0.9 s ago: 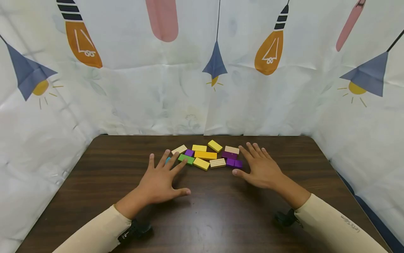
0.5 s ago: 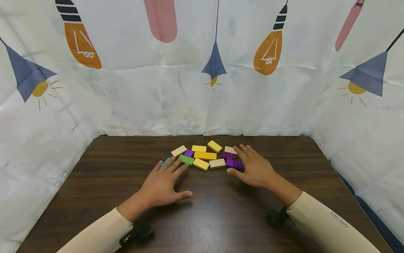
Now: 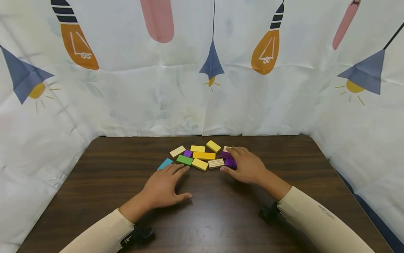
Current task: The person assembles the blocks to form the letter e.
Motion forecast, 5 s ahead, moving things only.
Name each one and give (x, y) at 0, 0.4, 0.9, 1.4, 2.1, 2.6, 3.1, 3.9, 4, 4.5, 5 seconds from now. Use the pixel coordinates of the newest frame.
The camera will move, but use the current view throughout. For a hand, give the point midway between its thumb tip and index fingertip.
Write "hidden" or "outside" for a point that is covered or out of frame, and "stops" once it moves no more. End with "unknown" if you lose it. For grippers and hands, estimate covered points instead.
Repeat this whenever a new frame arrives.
long orange block: (204, 156) (204, 156) (204, 156) (204, 156) (203, 155) (203, 155) (204, 155) (209, 166) (209, 169) (211, 180) (208, 193)
left hand: (183, 182) (183, 184) (183, 187) (184, 188) (184, 189) (185, 189) (185, 189) (186, 188) (187, 188) (188, 189) (191, 193)
right hand: (218, 159) (213, 158) (208, 158) (205, 156) (201, 158) (199, 157) (202, 156) (206, 168) (206, 171) (208, 183) (206, 196)

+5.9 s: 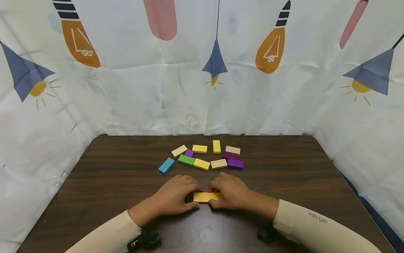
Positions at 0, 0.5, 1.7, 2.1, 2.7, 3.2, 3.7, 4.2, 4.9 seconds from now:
plain beige wooden block: (233, 150) (233, 150) (233, 150) (231, 150) (232, 149) (237, 145) (236, 155) (234, 164) (232, 180)
right hand: (204, 201) (207, 196) (230, 157) (231, 153) (233, 153) (237, 148) (237, 157) (237, 166) (235, 182)

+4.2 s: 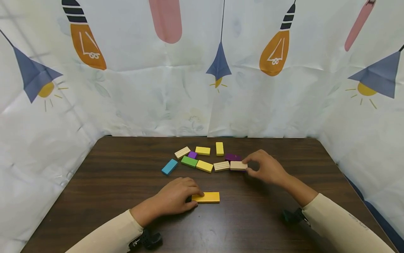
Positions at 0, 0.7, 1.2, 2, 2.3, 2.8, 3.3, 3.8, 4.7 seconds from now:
long orange block: (206, 197) (206, 198) (206, 197) (205, 197) (204, 195) (199, 191) stops
plain beige wooden block: (239, 166) (237, 181) (235, 191) (228, 197) (226, 195) (221, 191) stops
left hand: (194, 202) (194, 202) (194, 202) (194, 202) (191, 200) (187, 196) stops
right hand: (240, 168) (239, 184) (237, 193) (229, 200) (226, 199) (221, 195) (221, 196) (222, 195) (230, 160)

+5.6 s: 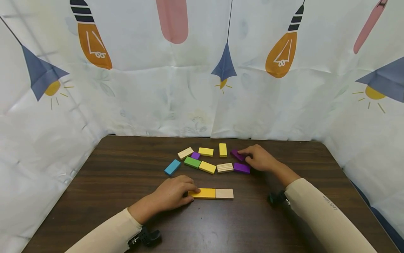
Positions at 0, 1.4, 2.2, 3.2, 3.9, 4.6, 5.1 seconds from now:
dark purple block: (238, 155) (236, 154) (239, 156) (242, 165) (237, 179) (234, 183) (232, 183)
right hand: (238, 156) (232, 154) (235, 156) (238, 167) (233, 181) (229, 185) (228, 185)

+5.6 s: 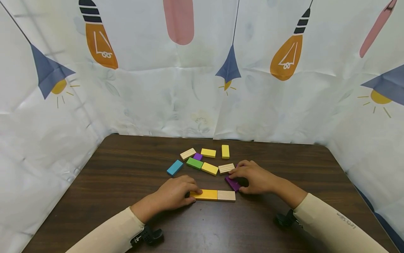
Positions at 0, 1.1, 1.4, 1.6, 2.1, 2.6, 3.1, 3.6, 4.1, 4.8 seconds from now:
striped wooden block: (227, 168) (227, 168) (226, 168) (226, 169) (225, 162) (213, 173) (212, 174) (216, 170) stops
right hand: (229, 186) (226, 174) (224, 170) (223, 170) (222, 165) (210, 175) (209, 176) (212, 174) stops

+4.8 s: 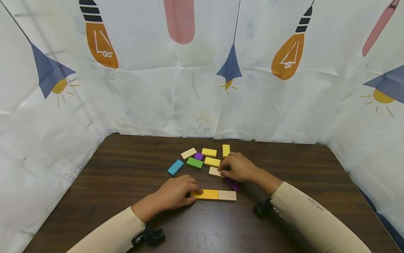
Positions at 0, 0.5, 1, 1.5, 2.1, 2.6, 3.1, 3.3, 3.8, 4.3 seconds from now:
yellow block: (212, 162) (212, 162) (212, 162) (212, 161) (208, 159) (199, 168) (197, 172) stops
right hand: (214, 175) (212, 166) (211, 164) (211, 164) (207, 162) (197, 170) stops

